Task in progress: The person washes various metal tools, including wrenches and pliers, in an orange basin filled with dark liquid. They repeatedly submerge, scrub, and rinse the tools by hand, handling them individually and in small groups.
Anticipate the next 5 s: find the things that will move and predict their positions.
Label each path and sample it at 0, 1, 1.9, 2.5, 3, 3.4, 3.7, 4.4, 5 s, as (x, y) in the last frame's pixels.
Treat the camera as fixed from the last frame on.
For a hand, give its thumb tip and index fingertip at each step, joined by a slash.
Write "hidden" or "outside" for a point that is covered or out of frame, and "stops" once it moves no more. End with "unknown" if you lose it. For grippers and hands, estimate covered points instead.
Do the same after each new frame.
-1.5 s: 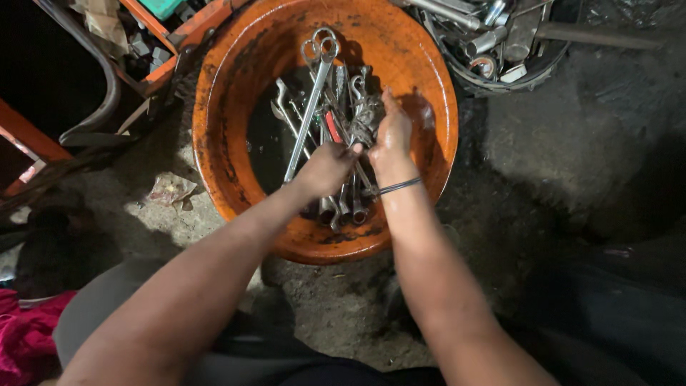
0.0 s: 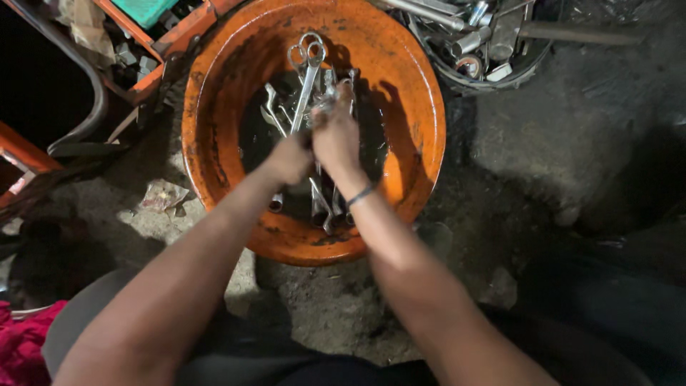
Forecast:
steel wool scrubber: (330, 104) (374, 116) (342, 120) (354, 117) (381, 114) (342, 100) (359, 71) (382, 108) (378, 133)
long offset ring wrench: (299, 116) (299, 116) (299, 116) (296, 130) (292, 125) (323, 136) (330, 152) (314, 141) (299, 135)
small combination wrench: (315, 121) (322, 108) (290, 106) hidden hidden hidden hidden hidden hidden
left hand: (320, 151)/(325, 143) (319, 130)/(328, 118) (303, 116)/(310, 118) (307, 144)/(304, 149) (302, 140)/(285, 134) (325, 158)/(318, 134) (322, 157)/(317, 166) (326, 142)/(323, 148) (314, 133)/(307, 124)
right hand: (319, 102)/(338, 85) (374, 146)/(374, 121) (336, 103)/(338, 119) (367, 89)/(364, 98) (369, 144)/(372, 125) (326, 102)/(355, 81) (347, 73)/(365, 58) (377, 117)/(385, 99) (373, 130)/(379, 114)

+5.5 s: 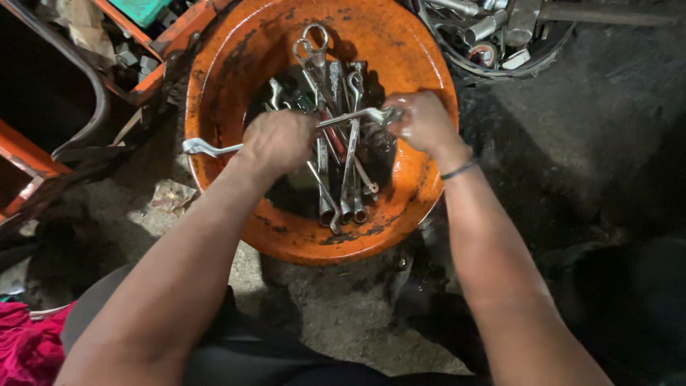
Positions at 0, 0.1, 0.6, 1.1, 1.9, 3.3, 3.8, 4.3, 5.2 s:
steel wool scrubber: (392, 118) (405, 103) (402, 102) (395, 95) (374, 133) (348, 158) (339, 168) (345, 158) (354, 165)
long offset ring wrench: (292, 130) (301, 129) (297, 128) (321, 137) (306, 104) (274, 92) (265, 96) (251, 92) (258, 90)
small combination wrench: hidden hidden hidden hidden (317, 110) (276, 88) hidden hidden hidden
left hand: (302, 141)/(309, 133) (309, 138)/(314, 131) (309, 134)/(313, 124) (336, 133)/(332, 129) (303, 99)/(318, 100) (250, 61)/(270, 67) (263, 55)/(271, 86) (221, 41)/(247, 76) (270, 52)/(267, 82)
right hand: (391, 124)/(386, 108) (397, 113)/(395, 95) (389, 111)/(389, 101) (398, 88)/(398, 74) (370, 134)/(376, 126) (345, 165)/(336, 140) (326, 162)/(325, 161) (338, 155)/(334, 147) (339, 171)/(331, 148)

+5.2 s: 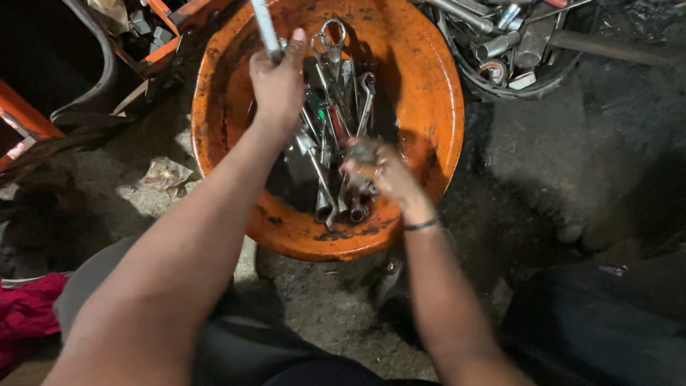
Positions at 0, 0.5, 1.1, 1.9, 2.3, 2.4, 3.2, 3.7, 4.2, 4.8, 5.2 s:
steel wool scrubber: (363, 157) (382, 140) (344, 167) (318, 166) (362, 141) (384, 124) (384, 132) (347, 85) (373, 127) (382, 122) (365, 91)
long offset ring wrench: (281, 70) (295, 83) (289, 77) (287, 79) (295, 80) (297, 82) (311, 105) (312, 93) (303, 85) (302, 85) (302, 90)
small combination wrench: hidden (309, 103) hidden hidden hidden hidden (320, 129) hidden hidden hidden hidden
left hand: (299, 34)/(290, 64) (312, 54)/(303, 78) (303, 45)/(299, 74) (299, 40)/(292, 69) (314, 51)/(311, 72) (317, 62)/(316, 80) (326, 92)/(327, 93) (324, 85)/(335, 92) (316, 58)/(323, 73) (318, 69)/(321, 81) (316, 77)/(320, 81)
right hand: (348, 160)/(343, 138) (380, 139)/(382, 138) (341, 171)/(340, 139) (307, 178)/(320, 146) (350, 147)/(353, 140) (368, 136)/(378, 116) (387, 130)/(386, 117) (335, 70)/(341, 78) (366, 118)/(370, 119) (381, 118)/(390, 110) (378, 89)/(365, 79)

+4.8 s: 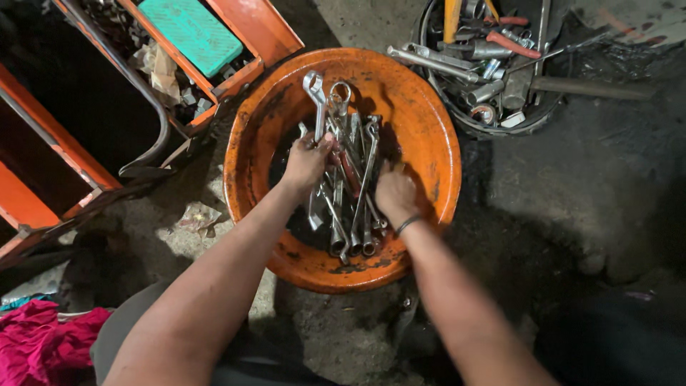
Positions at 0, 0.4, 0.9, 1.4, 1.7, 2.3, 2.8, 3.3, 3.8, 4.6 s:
steel wool scrubber: (390, 174) (370, 153) (337, 122) (340, 103) (339, 99) (390, 164) stops
long offset ring wrench: (317, 148) (317, 152) (320, 155) (323, 159) (314, 160) (281, 136) (284, 175) (303, 155) (315, 149) (310, 160)
small combination wrench: hidden hidden hidden hidden hidden hidden hidden hidden (315, 156) (318, 138)
left hand: (330, 134)/(334, 143) (329, 141)/(332, 143) (329, 147)/(336, 142) (341, 160)/(350, 155) (330, 159)/(329, 150) (293, 122)/(288, 126) (286, 161)/(286, 161) (314, 148)/(297, 151) (318, 145)/(312, 144) (306, 130)/(299, 140)
right hand: (390, 170)/(397, 161) (382, 149)/(371, 140) (344, 120)/(336, 110) (327, 77)/(331, 85) (342, 88)/(341, 95) (384, 166)/(394, 161) (309, 184)/(309, 170) (299, 182)/(300, 182) (318, 178)/(321, 177) (313, 175)/(314, 182)

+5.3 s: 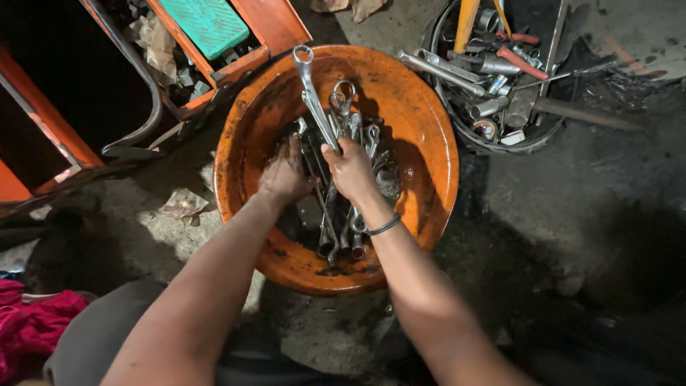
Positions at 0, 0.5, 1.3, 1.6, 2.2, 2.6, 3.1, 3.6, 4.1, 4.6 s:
steel wool scrubber: (387, 179) (387, 179) (387, 179) (387, 179) (387, 179) (387, 179) (387, 179) (390, 198) (373, 159) (365, 116)
long offset ring wrench: (331, 139) (317, 147) (323, 147) (323, 147) (314, 173) (300, 177) (308, 162) (307, 172) (319, 165) (329, 179)
small combination wrench: (324, 127) (307, 146) (314, 147) (314, 147) (308, 168) (297, 174) (301, 166) (300, 173) (310, 170) (323, 180)
left hand: (318, 182)/(290, 131) (313, 183)/(290, 134) (315, 182)/(293, 131) (314, 183)/(291, 132) (300, 163)/(295, 139) (308, 158)/(300, 163) (312, 151)/(310, 154) (308, 162)/(310, 161) (312, 162)/(318, 157) (330, 172)/(333, 161)
right hand: (323, 144)/(332, 157) (307, 156)/(313, 164) (311, 154)/(321, 162) (313, 154)/(319, 161) (308, 176)/(314, 178) (298, 186)/(296, 182) (325, 181)/(322, 184) (390, 190)/(390, 183) (368, 166)/(366, 152) (363, 113)/(372, 93)

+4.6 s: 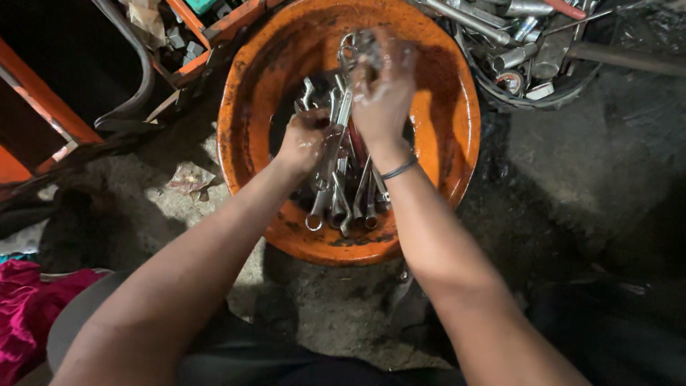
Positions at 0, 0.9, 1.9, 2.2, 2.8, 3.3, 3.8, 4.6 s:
steel wool scrubber: (368, 56) (398, 83) (365, 93) (359, 136) (349, 159) (383, 154) (393, 140) (391, 142)
long offset ring wrench: (336, 137) (342, 126) (333, 125) (294, 98) (296, 95) (304, 91) (306, 100) (313, 101)
small combination wrench: (329, 139) hidden (326, 132) (286, 99) (282, 90) (289, 94) (291, 94) (300, 103)
left hand: (335, 130)/(338, 117) (331, 138)/(337, 122) (336, 132)/(329, 116) (298, 83)/(290, 79) (279, 58)/(276, 56) (288, 70)/(278, 66) (300, 75)/(289, 70) (302, 91)/(305, 87)
right hand: (368, 58)/(378, 32) (407, 80)/(396, 59) (383, 86)/(384, 63) (357, 132)/(352, 122) (345, 170)/(339, 149) (370, 162)/(373, 149) (392, 153)/(396, 135) (387, 143)/(390, 132)

